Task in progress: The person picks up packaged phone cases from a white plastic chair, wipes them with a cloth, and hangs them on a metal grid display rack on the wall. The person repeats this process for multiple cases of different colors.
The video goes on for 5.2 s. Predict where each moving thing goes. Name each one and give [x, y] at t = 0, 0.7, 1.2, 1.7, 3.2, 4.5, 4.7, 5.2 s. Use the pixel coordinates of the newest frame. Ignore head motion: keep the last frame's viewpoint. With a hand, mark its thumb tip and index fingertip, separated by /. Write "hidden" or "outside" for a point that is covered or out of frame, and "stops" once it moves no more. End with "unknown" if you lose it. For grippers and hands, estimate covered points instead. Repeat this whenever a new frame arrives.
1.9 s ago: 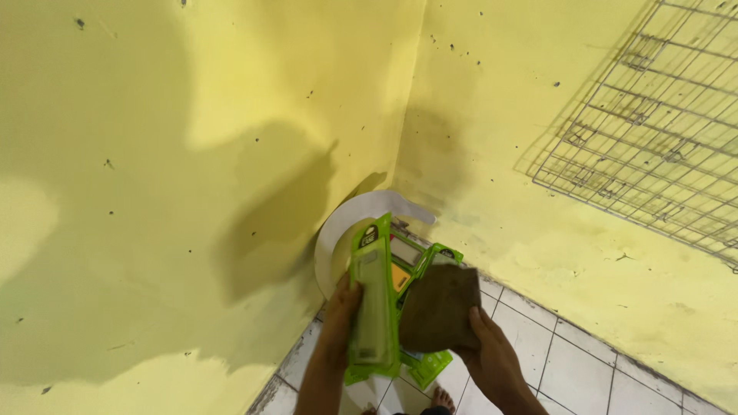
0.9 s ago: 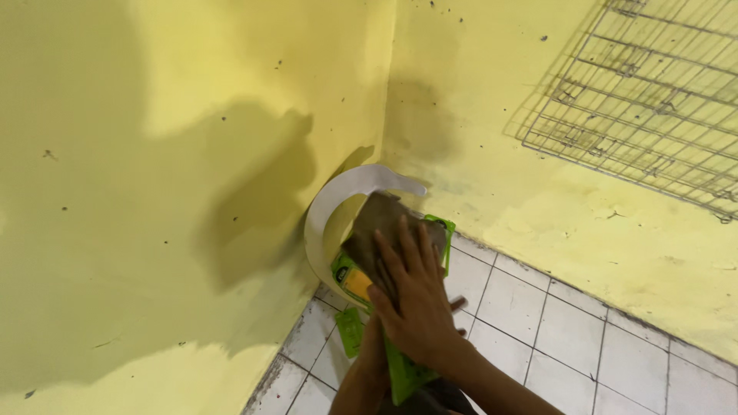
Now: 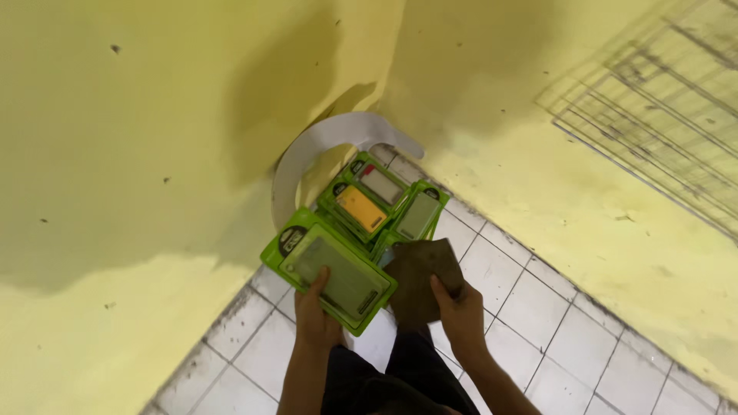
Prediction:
green-packaged translucent phone case: [330, 271] [358, 288] [370, 287] [376, 352] hidden hidden hidden hidden
dark brown cloth: [422, 279] [387, 238] [362, 216] [378, 228] stops
left hand: [324, 272]/[325, 261] [334, 287]/[352, 275] [346, 284]/[369, 273] [349, 354]/[360, 347] unknown
right hand: [431, 277]/[429, 276] [396, 234]/[396, 231] [384, 224]/[383, 213] [380, 309]/[372, 304] unknown

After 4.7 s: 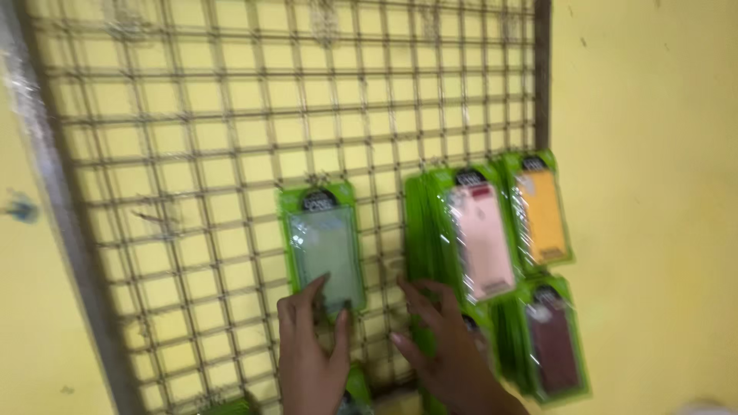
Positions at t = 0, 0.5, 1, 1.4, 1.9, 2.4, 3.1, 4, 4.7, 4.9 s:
left hand: [341, 318]/[320, 282] outside outside outside outside outside outside outside outside outside
right hand: [399, 342]/[401, 286] outside outside outside outside outside outside outside outside outside

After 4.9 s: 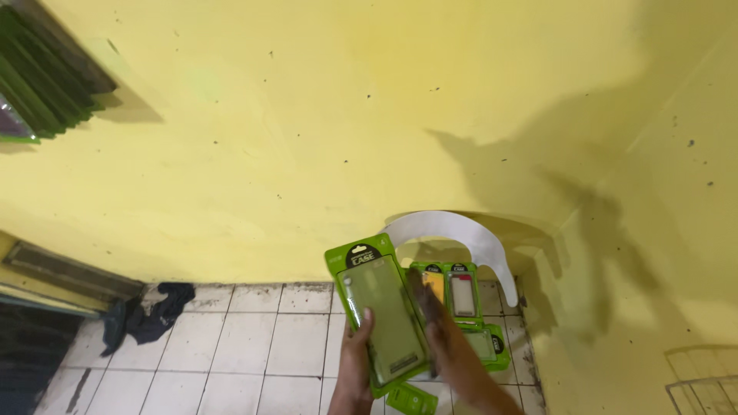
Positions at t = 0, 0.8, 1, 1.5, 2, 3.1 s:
dark brown cloth: [421, 302] [387, 329] [404, 297] [414, 295] [442, 327] [431, 303]
green-packaged translucent olive phone case: [378, 314] [399, 272] [404, 291] [392, 284] [396, 307] [386, 351]
left hand: [364, 311]/[377, 296] [374, 333]/[385, 299] [368, 343]/[379, 310] [385, 295]/[381, 260] [392, 308]/[361, 288] [377, 351]/[375, 347]
right hand: [436, 328]/[433, 300] [368, 386]/[362, 340] [384, 350]/[380, 300] [404, 317]/[397, 300] [453, 321]/[449, 330] [439, 331]/[443, 327]

